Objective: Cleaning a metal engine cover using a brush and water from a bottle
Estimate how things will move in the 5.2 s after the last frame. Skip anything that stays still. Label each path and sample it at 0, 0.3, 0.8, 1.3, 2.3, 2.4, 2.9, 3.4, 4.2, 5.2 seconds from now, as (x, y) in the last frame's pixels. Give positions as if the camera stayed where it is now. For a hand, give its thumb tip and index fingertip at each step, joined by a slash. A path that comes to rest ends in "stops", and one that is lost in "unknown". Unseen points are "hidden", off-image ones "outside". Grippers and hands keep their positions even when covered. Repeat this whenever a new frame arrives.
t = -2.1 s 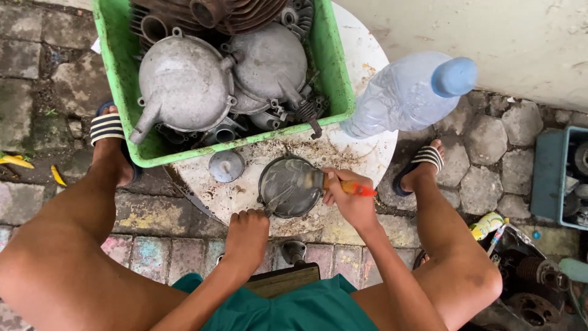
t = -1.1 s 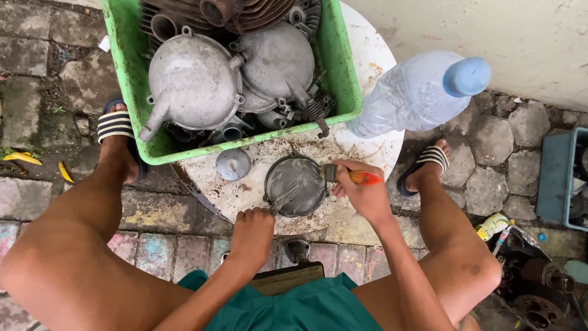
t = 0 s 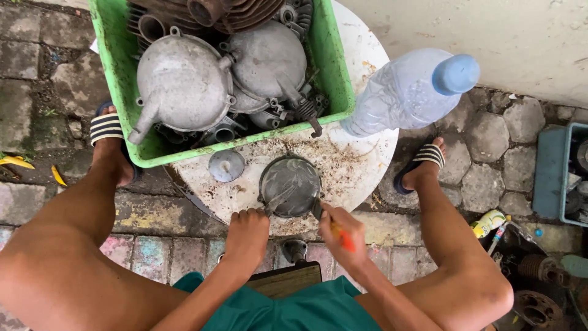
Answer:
brush with orange-tipped handle: (332, 225) (329, 231) (314, 228) (312, 177) (284, 225) (279, 223) (296, 189) (287, 184) (275, 188) (285, 182)
left hand: (249, 238)/(256, 232) (246, 236)/(254, 236) (256, 227)/(255, 232) (261, 224)/(256, 225) (252, 243)/(253, 239) (251, 242)/(254, 234) (269, 225)/(258, 224) (268, 224)/(262, 233) (275, 221)/(266, 221) (272, 228)/(266, 231)
right hand: (327, 214)/(321, 203) (322, 220)/(319, 209) (302, 217)/(300, 205) (296, 183)/(295, 166) (279, 211)/(274, 213) (269, 219)/(266, 205) (281, 184)/(278, 176) (270, 176)/(276, 196) (258, 183)/(273, 200) (269, 177)/(273, 180)

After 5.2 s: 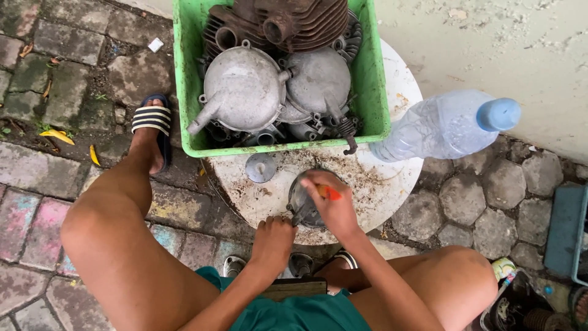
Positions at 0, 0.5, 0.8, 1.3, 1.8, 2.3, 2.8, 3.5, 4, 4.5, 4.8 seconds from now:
brush with orange-tipped handle: (318, 190) (306, 192) (299, 194) (294, 193) (316, 186) (335, 194) (307, 239) (318, 237) (340, 231) (328, 244) (336, 243)
left hand: (292, 234)/(285, 236) (294, 232)/(286, 233) (295, 232)/(286, 234) (296, 228)/(285, 230) (296, 229)/(285, 230) (294, 230)/(286, 237) (292, 237)/(282, 231) (287, 238)/(281, 234) (295, 234)/(284, 225) stops
right hand: (304, 182)/(306, 187) (292, 186)/(301, 191) (284, 193)/(294, 192) (277, 195)/(292, 196) (301, 182)/(312, 195) (321, 188)/(324, 203) (308, 227)/(309, 230) (307, 232)/(304, 232) (323, 220)/(319, 213) (316, 237)/(318, 239) (323, 235)/(322, 231)

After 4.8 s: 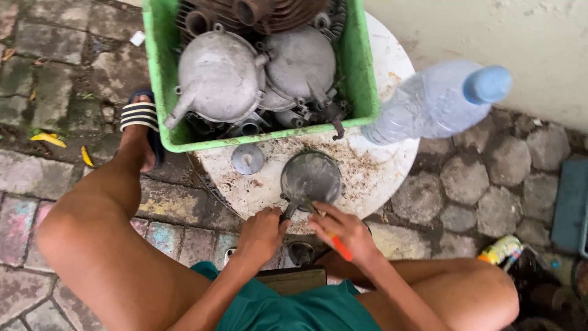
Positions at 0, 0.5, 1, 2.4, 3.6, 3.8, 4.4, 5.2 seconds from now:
brush with orange-tipped handle: (328, 233) (347, 210) (346, 209) (333, 212) (359, 165) (361, 160) (368, 168) (366, 192)
left hand: (288, 221)/(280, 217) (292, 223)/(280, 214) (305, 237)/(286, 219) (294, 217)/(286, 208) stops
right hand: (314, 224)/(313, 221) (330, 202)/(328, 193) (331, 203)/(329, 195) (325, 196)/(321, 192) (357, 155)/(346, 153) (360, 151)/(349, 150) (363, 158)/(353, 161) (362, 183)/(353, 188)

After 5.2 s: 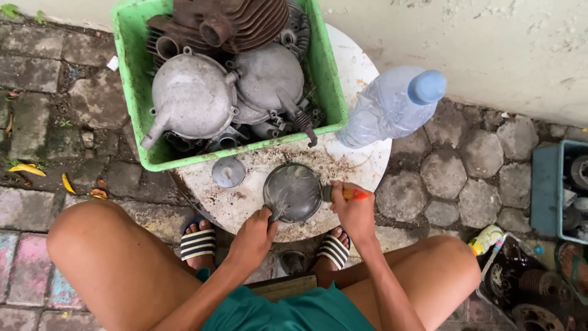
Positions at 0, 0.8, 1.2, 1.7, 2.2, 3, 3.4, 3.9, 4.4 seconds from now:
brush with orange-tipped handle: (344, 193) (338, 215) (339, 217) (331, 225) (307, 246) (318, 229) (327, 211) (320, 208) (311, 202)
dark round metal engine cover: (292, 192) (292, 191) (291, 190) (291, 188) (291, 188) (289, 182) stops
right hand: (339, 185)/(331, 190) (333, 204)/(326, 215) (334, 208)/(324, 209) (321, 212)/(314, 213) (297, 232)/(293, 229) (306, 214)/(300, 216) (318, 202)/(311, 206) (308, 194)/(303, 203) (296, 197)/(292, 199)

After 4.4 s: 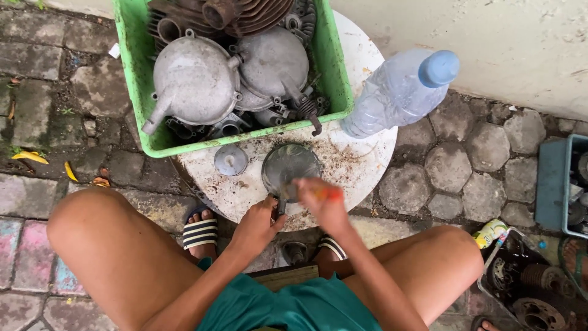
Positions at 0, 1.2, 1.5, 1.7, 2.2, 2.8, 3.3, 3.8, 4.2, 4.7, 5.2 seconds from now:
brush with orange-tipped handle: (313, 193) (300, 201) (295, 192) (293, 192) (290, 197) (309, 205) (303, 223) (299, 218) (295, 213) (314, 185) (322, 181)
left hand: (283, 218)/(275, 206) (280, 221)/(272, 220) (281, 222)/(273, 223) (280, 222)/(272, 224) (280, 226)/(270, 227) (279, 227)/(272, 224) (273, 224)/(272, 225) (270, 226)/(270, 226) (268, 224)/(267, 220) (268, 212)/(271, 216) (285, 213)/(277, 217)
right hand: (299, 188)/(294, 189) (286, 193)/(293, 210) (281, 185)/(286, 200) (279, 185)/(287, 202) (277, 193)/(288, 211) (293, 194)/(291, 204) (292, 213)/(290, 223) (289, 209)/(287, 219) (281, 200)/(285, 214) (298, 175)/(297, 187) (312, 169)/(306, 180)

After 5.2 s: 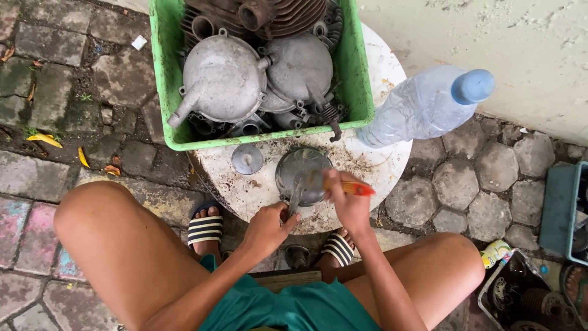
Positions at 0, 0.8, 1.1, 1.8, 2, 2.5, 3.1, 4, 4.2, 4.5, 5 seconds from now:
brush with orange-tipped handle: (339, 186) (312, 185) (321, 168) (317, 168) (293, 189) (303, 193) (303, 207) (335, 177) (298, 200) (334, 169) (325, 170)
right hand: (330, 174)/(323, 184) (305, 165)/(304, 164) (307, 155)/(303, 176) (302, 154)/(301, 155) (286, 175)/(287, 176) (297, 179)/(296, 184) (295, 190)/(292, 192) (320, 162)/(319, 160) (283, 186)/(279, 181) (321, 158)/(320, 153) (314, 157)/(312, 150)

